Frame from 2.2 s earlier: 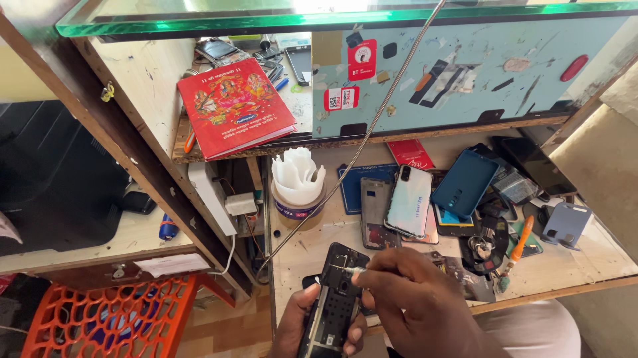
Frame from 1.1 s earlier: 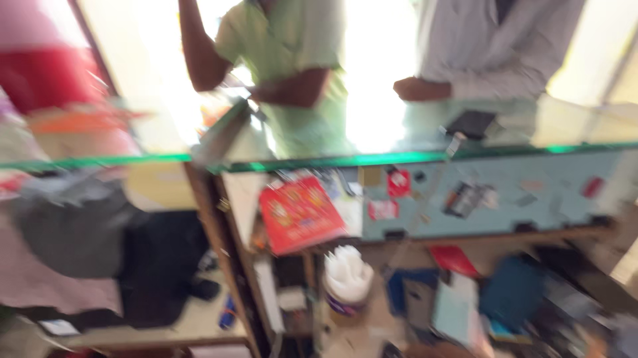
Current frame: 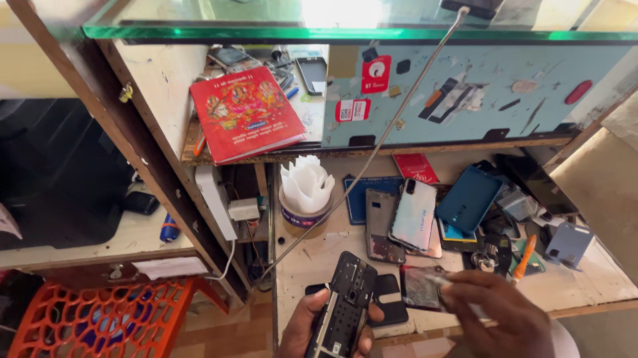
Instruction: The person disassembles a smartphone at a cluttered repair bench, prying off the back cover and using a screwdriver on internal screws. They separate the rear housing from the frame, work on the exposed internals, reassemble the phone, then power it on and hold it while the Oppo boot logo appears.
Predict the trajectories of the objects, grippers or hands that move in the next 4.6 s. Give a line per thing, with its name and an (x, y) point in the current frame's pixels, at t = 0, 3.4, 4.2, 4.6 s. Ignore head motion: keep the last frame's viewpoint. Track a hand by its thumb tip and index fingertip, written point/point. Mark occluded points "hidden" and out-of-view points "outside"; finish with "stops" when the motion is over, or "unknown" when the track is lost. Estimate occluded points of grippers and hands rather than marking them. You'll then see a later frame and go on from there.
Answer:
black smartphone body: (341, 310) (362, 337) (326, 344) (317, 335)
black rear phone housing: (343, 310) hidden (328, 345) (319, 336)
right hand: (450, 300)/(447, 288) (374, 343)/(375, 320) (351, 340)/(372, 301) (340, 325)/(359, 288)

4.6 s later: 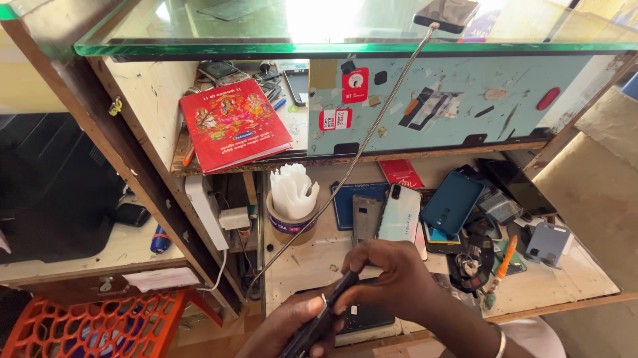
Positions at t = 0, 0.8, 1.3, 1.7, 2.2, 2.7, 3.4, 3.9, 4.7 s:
black smartphone body: (319, 316) (283, 291) (287, 286) (287, 279) (293, 284) (297, 288) (290, 284) stops
black rear phone housing: (321, 317) (283, 291) (287, 286) (288, 279) (293, 285) (299, 289) (291, 284) (295, 283) (290, 281)
silver precision screwdriver: hidden (392, 283) (362, 256) (332, 234) (332, 245) (335, 242) (341, 237) (338, 242) (405, 255)
left hand: (312, 298)/(341, 309) (266, 260)/(321, 260) (270, 258)/(321, 263) (274, 254)/(322, 269) (279, 266)/(320, 275) (286, 270)/(322, 293) (280, 264)/(318, 269) (279, 263)/(320, 265) (277, 257)/(328, 269)
right hand: (341, 306)/(357, 271) (385, 288)/(393, 277) (365, 267)/(370, 249) (331, 245)/(337, 226) (331, 254)/(332, 235) (333, 250)/(334, 241) (327, 243)/(335, 221) (331, 243)/(332, 229) (395, 259)/(392, 248)

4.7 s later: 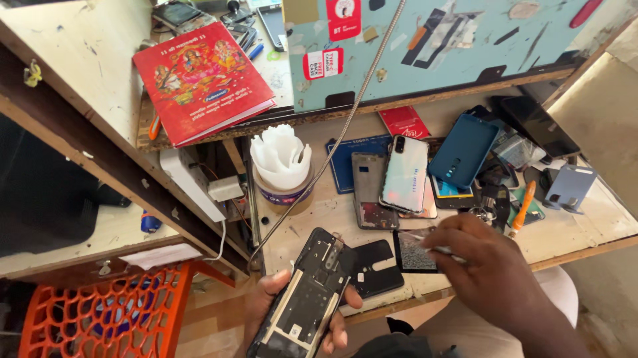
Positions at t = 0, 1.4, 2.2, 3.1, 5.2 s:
black smartphone body: (304, 296) (352, 308) (355, 306) (343, 282) (289, 244)
black rear phone housing: (304, 296) (355, 308) (359, 306) (346, 282) (292, 244)
left hand: (285, 268)/(348, 276) (345, 330)/(365, 263) (351, 331)/(371, 263) (322, 311)/(365, 254) (270, 244)/(291, 222)
right hand: (431, 256)/(427, 243) (373, 305)/(376, 280) (389, 303)/(387, 290) (362, 279)/(374, 246) (299, 293)/(306, 275)

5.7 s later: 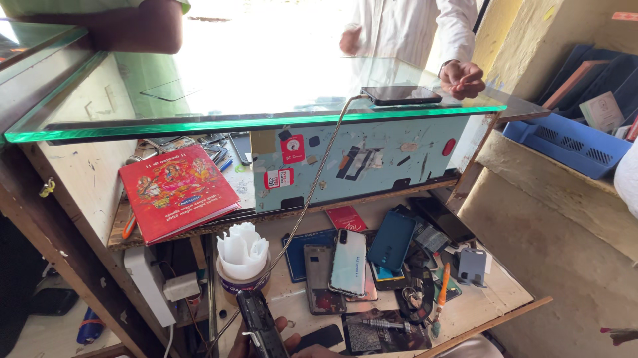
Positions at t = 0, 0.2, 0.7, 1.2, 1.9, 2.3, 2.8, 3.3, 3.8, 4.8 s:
black smartphone body: (261, 326) (262, 327) (275, 352) (272, 344) (271, 351) (265, 352) (249, 349) (245, 345) (256, 334) (252, 355)
black rear phone housing: (264, 326) (265, 327) (280, 350) (281, 342) (283, 347) (277, 348) (262, 342) (262, 333) (266, 324) (299, 321)
left hand: (243, 325)/(258, 308) (244, 322)/(259, 308) outside/(257, 315) outside/(255, 309) outside/(245, 313) outside/(242, 311) outside/(229, 317) outside/(230, 318) (251, 323)/(275, 318) outside/(248, 320)

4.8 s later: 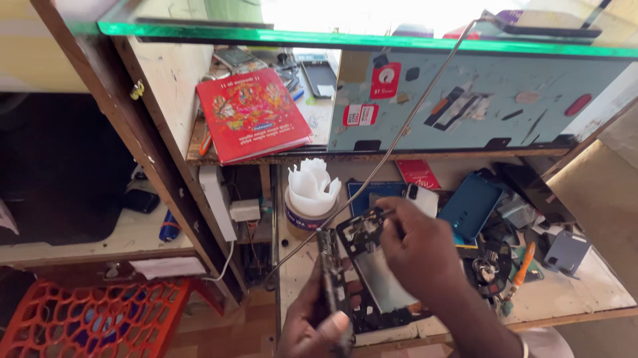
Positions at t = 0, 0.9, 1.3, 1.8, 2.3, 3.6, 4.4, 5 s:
black smartphone body: (334, 288) (327, 306) (333, 289) (331, 308) (323, 316) (335, 313) (335, 310) (335, 322)
black rear phone housing: (380, 266) (409, 287) (390, 272) (401, 278) stops
left hand: (340, 316)/(328, 255) (304, 292)/(333, 268) (297, 271)/(342, 256) (298, 291)/(328, 284) (290, 298)/(326, 289) (311, 300)/(342, 294) (309, 299)/(340, 288) (310, 308)/(346, 300)
right hand: (388, 224)/(384, 204) (392, 244)/(382, 236) (385, 234)/(372, 223) (351, 302)/(350, 283) (336, 325)/(336, 293) (352, 304)/(351, 293) (353, 301)/(355, 289) (349, 310)/(357, 304)

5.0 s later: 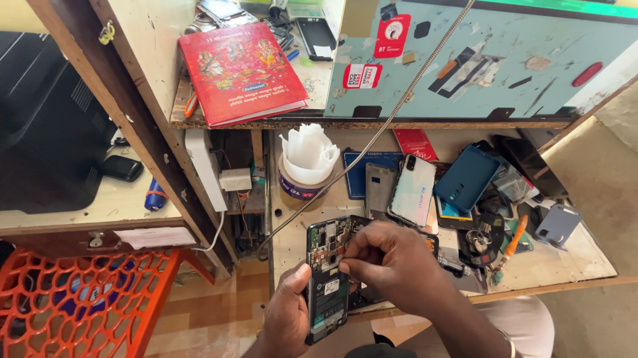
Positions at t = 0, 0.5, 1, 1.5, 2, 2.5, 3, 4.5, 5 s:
black smartphone body: (328, 279) (331, 267) (332, 272) (331, 275) (331, 272) (331, 260) (336, 257) (331, 238) (332, 240)
left hand: (302, 266)/(339, 258) (300, 255)/(335, 250) (302, 262)/(331, 255) (302, 262)/(332, 258) (299, 258)/(323, 251) (323, 265)/(311, 214) (343, 261)/(312, 207) (336, 262)/(308, 214) (334, 260)/(306, 216)
right hand: (343, 267)/(351, 261) (354, 253)/(344, 236) (352, 257)/(344, 241) (347, 257)/(338, 243) (348, 254)/(338, 237) (361, 263)/(349, 252) (359, 256)/(351, 248) (360, 253)/(353, 252) (360, 251)/(354, 253)

